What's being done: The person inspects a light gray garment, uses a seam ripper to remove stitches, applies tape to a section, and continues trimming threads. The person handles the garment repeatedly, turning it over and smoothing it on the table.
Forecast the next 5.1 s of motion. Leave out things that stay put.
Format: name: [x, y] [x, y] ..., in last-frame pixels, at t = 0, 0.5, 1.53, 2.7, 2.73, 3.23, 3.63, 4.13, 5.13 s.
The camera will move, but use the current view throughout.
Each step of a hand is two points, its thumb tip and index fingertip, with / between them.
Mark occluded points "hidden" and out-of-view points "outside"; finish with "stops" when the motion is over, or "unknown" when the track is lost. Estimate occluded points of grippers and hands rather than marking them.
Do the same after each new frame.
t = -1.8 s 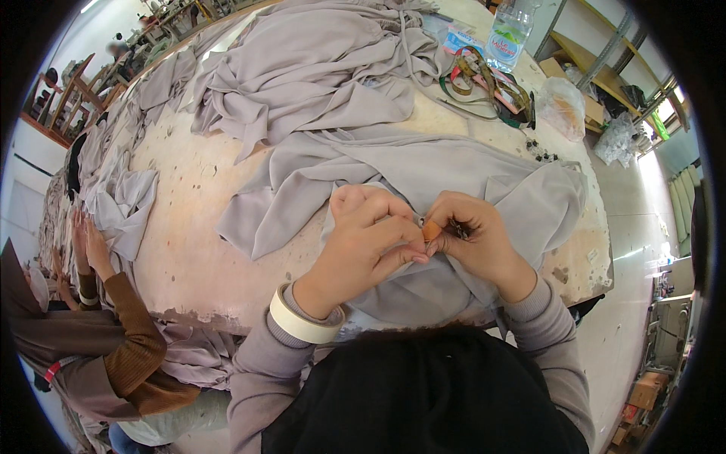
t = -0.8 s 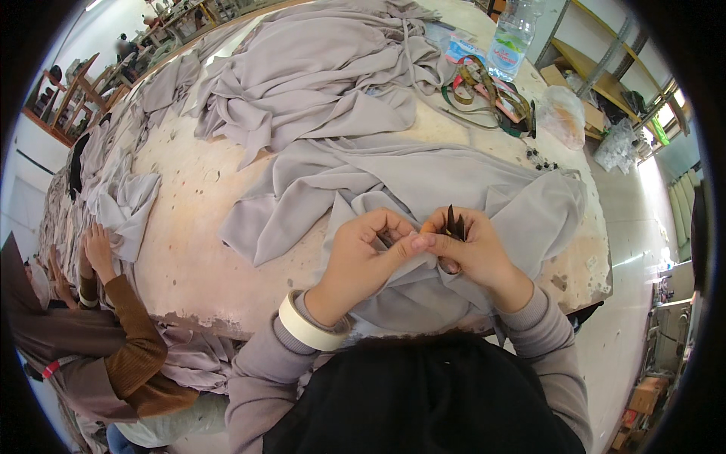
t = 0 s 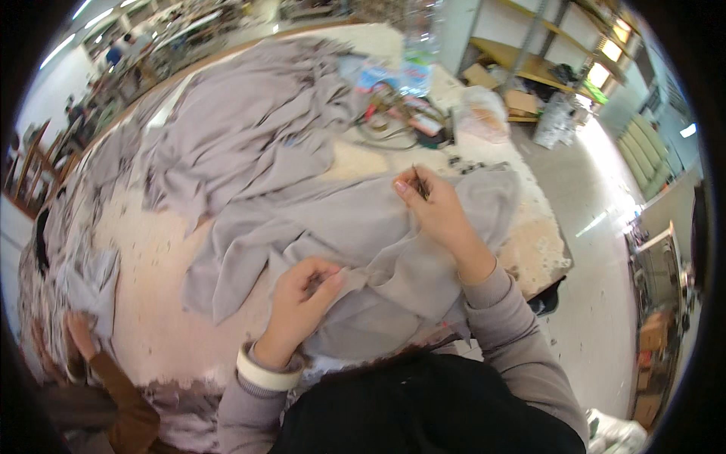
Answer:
light gray garment: [363, 250] [365, 249] [321, 275] [355, 236] stops
yellow-handled thread snips: [420, 185] [419, 176] [417, 159] stops
roll of masking tape: [268, 369] [264, 361] [264, 333] [339, 272] [343, 276] [357, 293] [359, 293] [356, 295] [313, 249]
left hand: [339, 274]/[338, 274] [304, 257]/[304, 250] [300, 233]/[317, 236] [286, 280]/[345, 283] [298, 277]/[349, 286] [343, 298]/[368, 300] [344, 303]/[368, 301] [343, 307]/[369, 306] [333, 282]/[330, 279]
right hand: [404, 195]/[402, 188] [412, 151]/[410, 126] [400, 183]/[397, 158] [379, 223]/[357, 219] [372, 242]/[348, 239] [353, 268]/[348, 261] [358, 273]/[345, 257] [359, 274]/[341, 258] [349, 259]/[349, 238]

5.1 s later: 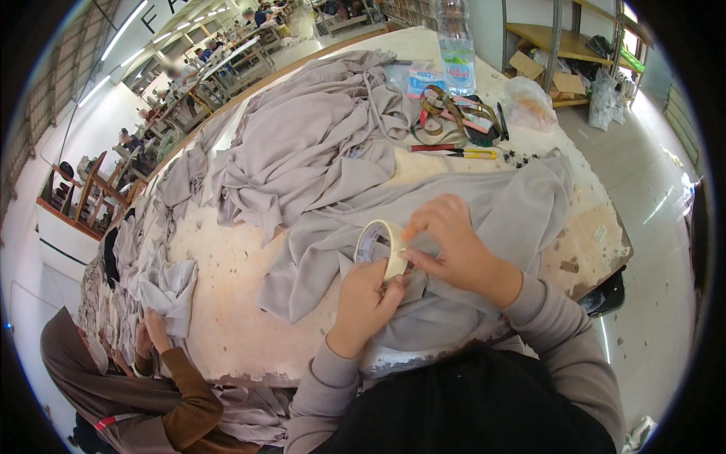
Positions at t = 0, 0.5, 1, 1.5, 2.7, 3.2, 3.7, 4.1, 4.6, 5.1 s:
light gray garment: [414, 233] [414, 233] [414, 233] [408, 254] [398, 260] [407, 253] [397, 243] [395, 243] [395, 239] [415, 256]
roll of masking tape: [381, 250] [361, 249] [279, 250] [360, 283] [449, 140] stops
small piece of masking tape: hidden [385, 264] [399, 244] [407, 195] [406, 160] [416, 221] [423, 257] [405, 257] [416, 262] hidden
left hand: [400, 279]/[397, 276] [380, 267]/[386, 267] [284, 245]/[262, 224] [386, 295]/[391, 279] [385, 265]/[375, 238] [403, 264]/[399, 262] [419, 285]/[418, 272] [399, 259]/[405, 258] [415, 274]/[411, 261] [395, 267]/[401, 263]
right hand: [413, 257]/[413, 238] [410, 270]/[411, 262] [419, 273]/[408, 241] [415, 249]/[416, 198] [421, 234]/[422, 167] [431, 238]/[423, 207] [425, 267]/[422, 240] [427, 255]/[423, 236] [421, 260]/[414, 247] [501, 153]/[492, 160]

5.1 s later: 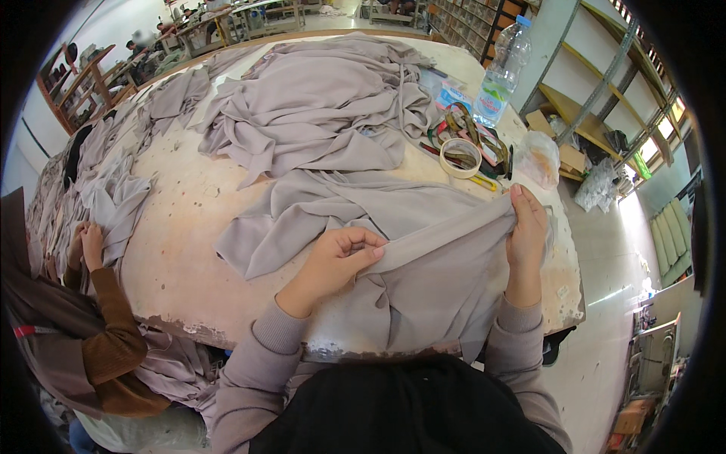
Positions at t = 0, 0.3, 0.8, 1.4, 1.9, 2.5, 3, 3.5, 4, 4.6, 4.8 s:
light gray garment: [403, 250] [400, 252] [419, 225] [419, 249] [422, 238] [406, 257] [416, 259] [435, 261] [425, 264] [446, 270] [447, 276]
left hand: [379, 254]/[385, 252] [387, 254]/[393, 242] [352, 212]/[350, 187] [325, 183]/[318, 162] [263, 164]/[268, 151] [330, 188]/[333, 171] [365, 188]/[362, 182] [362, 226]/[358, 225] [354, 233]/[349, 215] [384, 249]/[386, 243] [380, 243]/[382, 235]
right hand: [513, 188]/[501, 190] [481, 199]/[487, 187] [574, 199]/[556, 197] [564, 183]/[551, 173] [599, 219]/[585, 207] [529, 195]/[523, 209] [527, 183]/[550, 168] [530, 180]/[526, 199] [523, 192]/[532, 185] [416, 252]/[415, 251] [425, 251]/[416, 241]

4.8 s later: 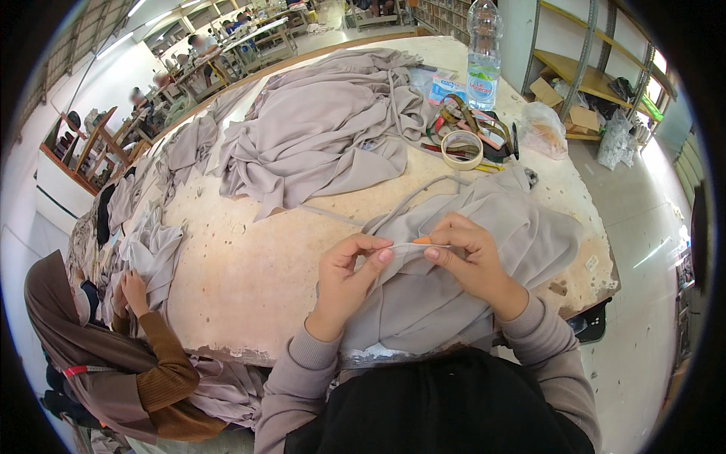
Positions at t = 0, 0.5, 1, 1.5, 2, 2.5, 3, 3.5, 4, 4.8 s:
light gray garment: [454, 272] [453, 279] [454, 271] [456, 274] [448, 269] [450, 275] [444, 270] [438, 270] [439, 264] [444, 255]
left hand: [386, 251]/[388, 244] [401, 260]/[400, 253] [410, 271]/[406, 269] [409, 272]/[408, 272] [385, 263]/[390, 262] [414, 274]/[407, 269] [394, 276]/[397, 270] [402, 272]/[406, 277] [374, 267]/[383, 277] [337, 239]/[340, 241]
right hand: [428, 252]/[420, 244] [426, 253]/[421, 257] [425, 267]/[425, 261] [428, 266]/[429, 262] [445, 232]/[444, 233] [420, 258]/[425, 259] [433, 240]/[434, 245] [430, 244]/[434, 244] [504, 170]/[505, 173] [572, 160]/[552, 168]

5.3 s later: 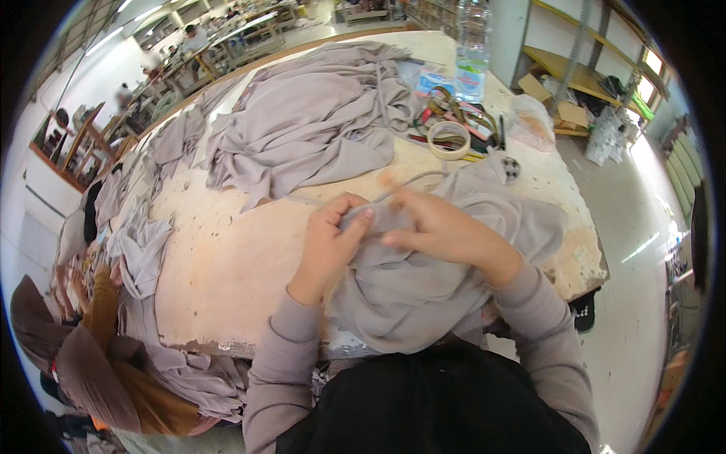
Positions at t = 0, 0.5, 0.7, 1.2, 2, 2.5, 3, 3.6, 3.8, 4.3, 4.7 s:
light gray garment: [442, 267] [409, 193] [433, 237] [426, 253] [431, 267] [438, 260] [421, 261] [439, 260] [437, 260] [446, 257] [423, 230]
left hand: [371, 216]/[367, 215] [306, 64]/[275, 54] [322, 192]/[302, 186] [291, 267]/[295, 259] [314, 263]/[314, 252] [378, 312]/[374, 291] [336, 238]/[322, 235] [371, 281]/[370, 272] [361, 278]/[364, 267] [333, 266]/[336, 263] [279, 203]/[287, 205]
right hand: [396, 226]/[392, 212] outside/[446, 7] [537, 104]/[526, 115] [540, 237]/[539, 244] [532, 253]/[531, 239] [508, 279]/[510, 266] [459, 280]/[462, 271] [411, 296]/[420, 294] [417, 292]/[425, 294] [406, 309]/[403, 282] [355, 277]/[353, 232]

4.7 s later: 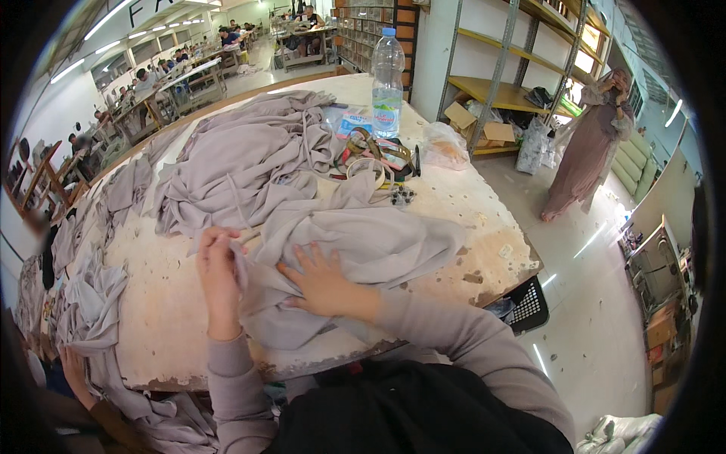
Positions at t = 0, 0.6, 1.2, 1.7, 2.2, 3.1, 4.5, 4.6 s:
light gray garment: [346, 255] [330, 248] [318, 257] [314, 256] [320, 253] [323, 253] [304, 247] [304, 247]
yellow-handled thread snips: hidden [404, 183] [404, 185] [409, 190] [400, 192] [414, 189] [316, 269] [316, 268]
left hand: [218, 241]/[225, 243] [274, 255]/[273, 251] [296, 262]/[293, 257] [298, 263]/[295, 258] [295, 263]/[292, 258] [295, 264]/[290, 256] [318, 280]/[315, 274] [318, 280]/[315, 274]
right hand: [292, 306]/[286, 266] [419, 191]/[411, 188] [418, 193]/[411, 183] [418, 198]/[416, 191] [412, 195]/[410, 191] [423, 185]/[424, 185] [324, 279]/[343, 282] [324, 279]/[343, 282]

